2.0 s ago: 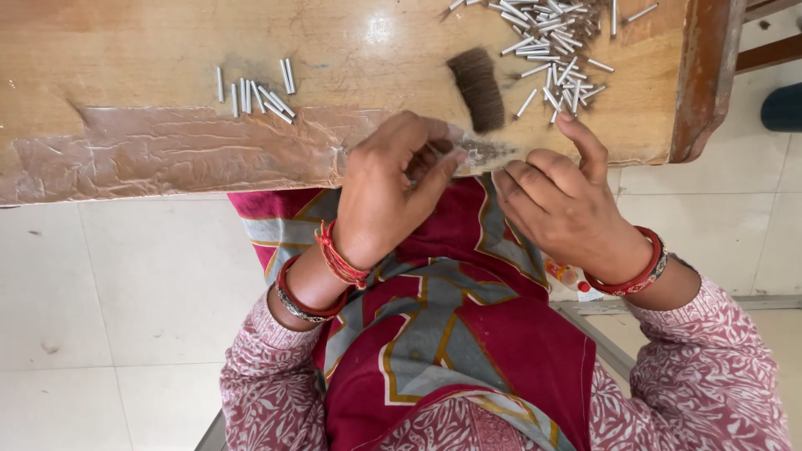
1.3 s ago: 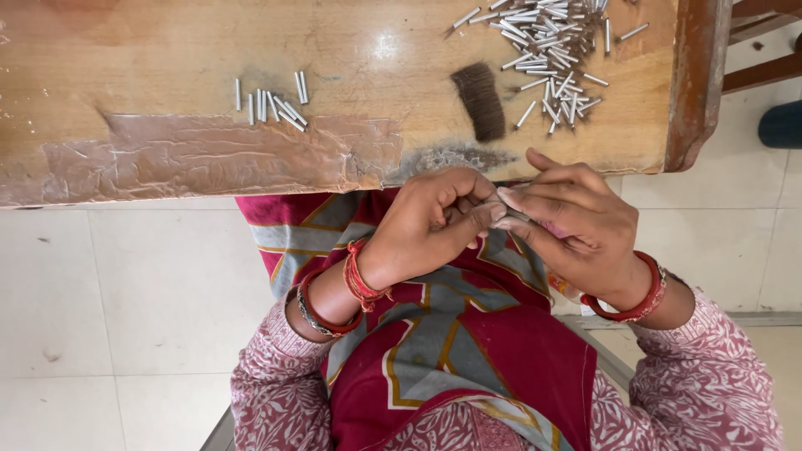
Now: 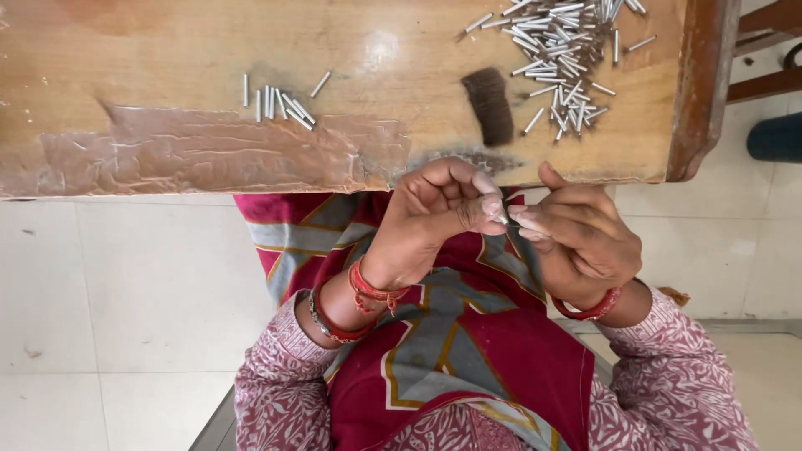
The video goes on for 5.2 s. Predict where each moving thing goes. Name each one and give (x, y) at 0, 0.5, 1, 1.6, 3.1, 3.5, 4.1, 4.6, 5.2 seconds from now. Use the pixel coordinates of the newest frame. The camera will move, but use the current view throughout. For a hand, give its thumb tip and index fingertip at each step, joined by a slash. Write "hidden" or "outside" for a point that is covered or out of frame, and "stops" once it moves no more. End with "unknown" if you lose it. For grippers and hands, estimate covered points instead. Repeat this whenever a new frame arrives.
brown bristle bundle: (489, 106) (489, 106) (489, 106) (489, 106) (491, 109) (497, 134) (502, 134) (490, 113) (486, 115)
small silver tube: (501, 218) (511, 224) (503, 201) (509, 211) (559, 124) hidden hidden hidden hidden
small tuft of brown bristles: hidden hidden hidden hidden hidden hidden hidden (500, 173) (496, 189)
left hand: (485, 204)/(488, 188) (493, 212)/(496, 206) (484, 195)/(479, 186) (491, 209)/(484, 194) (491, 104)/(488, 70) (495, 128)/(500, 112) (500, 149)/(518, 79) (492, 129)/(501, 73) (483, 194)/(477, 177)
right hand: (531, 214)/(525, 206) (523, 227)/(525, 215) (519, 209)/(515, 194) (516, 219)/(518, 195) (569, 144)/(562, 127) (552, 169)/(515, 160) (519, 176)/(520, 172) (514, 188)/(514, 171) (513, 205)/(511, 190)

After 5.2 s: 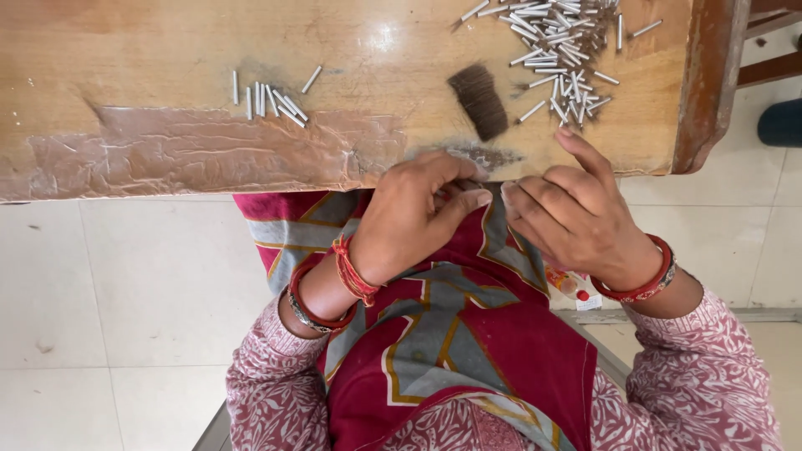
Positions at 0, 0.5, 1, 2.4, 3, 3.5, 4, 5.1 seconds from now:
brown bristle bundle: (479, 103) (479, 103) (479, 103) (479, 103) (479, 103) (479, 103) (479, 103) (489, 129)
small silver tube: (311, 79) (311, 79) (311, 79) (513, 226) (502, 215) (509, 218) (509, 219) hidden
small tuft of brown bristles: (494, 187) (511, 213) hidden (522, 229) hidden hidden hidden hidden
left hand: (480, 192)/(473, 175) (493, 216)/(492, 200) (495, 211)/(503, 206) (491, 212)/(494, 201) (485, 203)/(480, 193) (489, 214)/(485, 201) (486, 214)/(482, 204) (482, 124)/(487, 100)
right hand: (512, 203)/(509, 187) (512, 220)/(516, 199) (518, 207)/(514, 193) (527, 229)/(532, 217) (513, 220)/(511, 204) (513, 223)/(517, 195) (518, 227)/(517, 204) (545, 175)/(511, 167)

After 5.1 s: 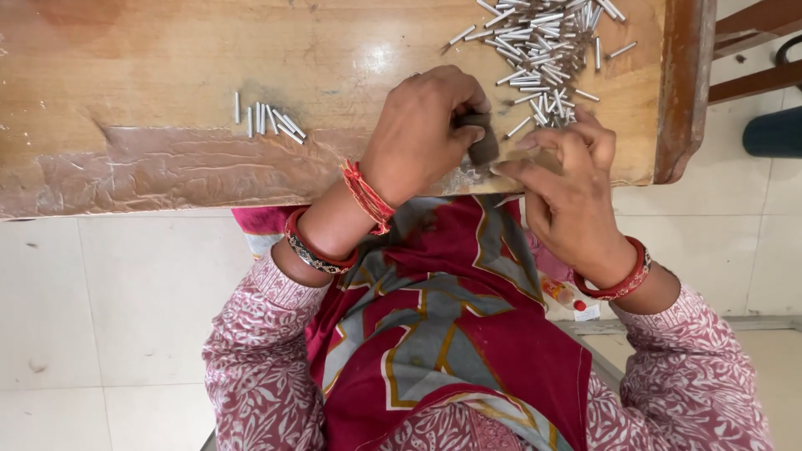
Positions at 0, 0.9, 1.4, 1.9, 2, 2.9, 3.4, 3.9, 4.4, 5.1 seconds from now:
brown bristle bundle: (477, 135) (487, 141) (467, 123) (466, 116) stops
small silver tube: (237, 106) (237, 106) (237, 106) (237, 106) (237, 106) (237, 106) (244, 85) (465, 203) (497, 223) (485, 202)
small tuft of brown bristles: hidden hidden (482, 180) (482, 196) (490, 198) (494, 212) (485, 201) (489, 207) (506, 225) hidden
left hand: (470, 131)/(474, 108) (488, 165)/(493, 90) (473, 143)/(465, 98) (471, 204)/(463, 188) (479, 209)/(473, 196) (486, 215)/(488, 217) (239, 89)/(225, 85) (458, 201)/(469, 177) (479, 212)/(478, 203) (468, 199)/(461, 188)
right hand: (532, 179)/(499, 171) (505, 187)/(502, 181) (504, 195)/(495, 178) (499, 208)/(498, 195) (501, 213)/(499, 198) (515, 210)/(500, 203) (504, 195)/(500, 185) (509, 212)/(505, 202) (511, 229)/(515, 217) (498, 209)/(494, 193)

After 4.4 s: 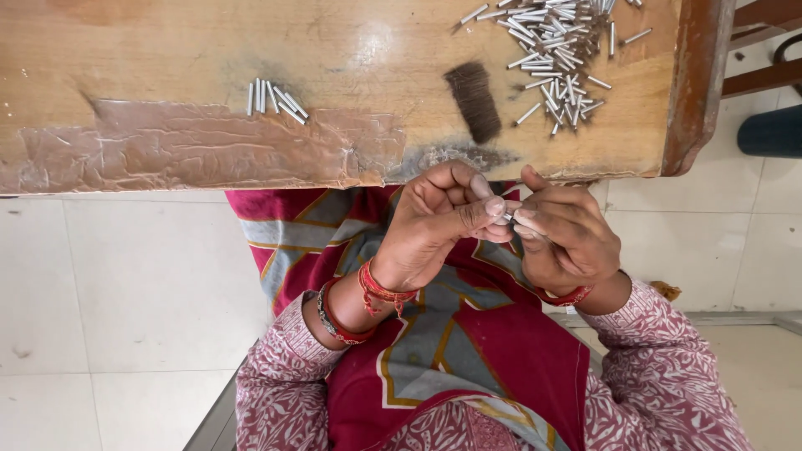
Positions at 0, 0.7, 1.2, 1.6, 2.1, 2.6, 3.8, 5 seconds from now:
brown bristle bundle: (474, 103) (474, 103) (474, 103) (474, 103) (474, 103) (474, 103) (474, 103) (495, 134)
small silver tube: (505, 217) (492, 195) (498, 204) (496, 206) (482, 208) (477, 203) (488, 217) hidden
left hand: (487, 206)/(485, 196) (474, 192)/(467, 180) (477, 204)/(468, 188) (476, 202)/(471, 191) (481, 206)/(471, 196) (457, 199)/(451, 191) (479, 214)/(471, 209) (488, 141)/(504, 97)
right hand: (519, 223)/(523, 211) (506, 202)/(504, 186) (505, 214)/(508, 189) (505, 214)/(511, 189) (496, 223)/(499, 195) (495, 221)/(502, 199) (504, 217)/(495, 203) (537, 178)/(510, 175)

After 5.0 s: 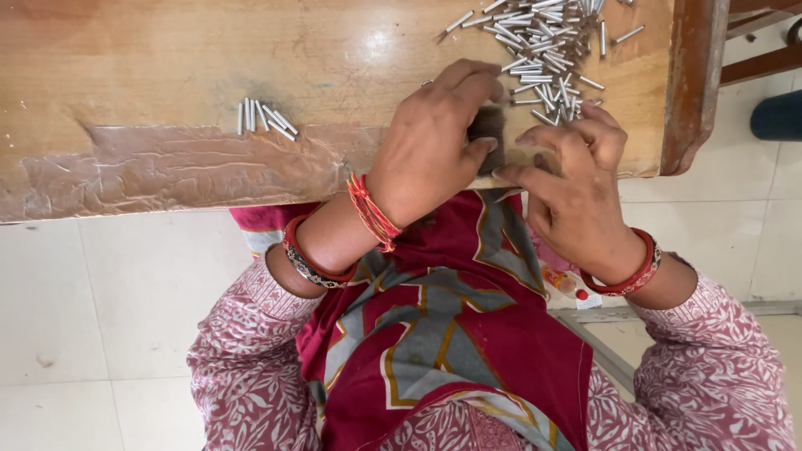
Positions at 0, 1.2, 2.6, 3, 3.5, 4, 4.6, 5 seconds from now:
brown bristle bundle: (487, 135) (491, 125) (480, 111) (480, 111) (485, 105) (479, 111) stops
small tuft of brown bristles: hidden (492, 173) (498, 201) (487, 169) (493, 166) (479, 176) (476, 188) (475, 198)
left hand: (481, 142)/(495, 98) (483, 131)/(506, 56) (479, 201)/(476, 194) (469, 172)/(470, 157) (479, 155)/(478, 139) (476, 148)/(468, 130) (452, 187)/(441, 181) (464, 208)/(463, 193)
right hand: (534, 177)/(506, 176) (509, 184)/(508, 177) (500, 213)/(502, 189) (498, 191)/(501, 169) (499, 187)/(495, 180) (502, 191)/(492, 179) (499, 202)/(489, 182) (495, 209)/(488, 196)

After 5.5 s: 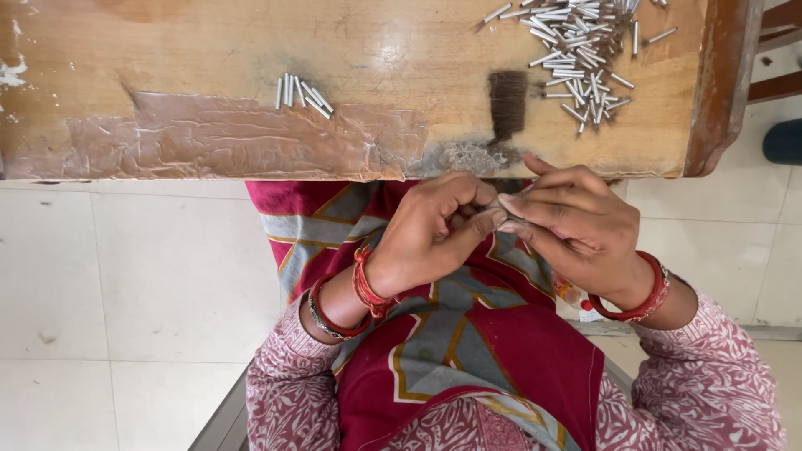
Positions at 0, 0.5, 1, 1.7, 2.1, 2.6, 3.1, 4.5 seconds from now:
small silver tube: (278, 94) (278, 94) (333, 106) (402, 120) (452, 161) (518, 215) stops
small tuft of brown bristles: (500, 209) (494, 203) (497, 206) (501, 207) (504, 209) (527, 221) hidden hidden
left hand: (497, 217)/(490, 212) (407, 162)/(402, 157) (298, 96)/(281, 88) (406, 130)/(390, 119) (445, 152)/(453, 128) (499, 204)/(499, 195) (498, 211)/(501, 205) (501, 216)/(495, 207)
right hand: (509, 224)/(508, 198) (519, 209)/(506, 200) (520, 209)/(506, 197) (523, 211)/(513, 201) (524, 210)/(517, 196) (531, 221)/(537, 211) (524, 226)/(529, 214) (525, 223)/(525, 204)

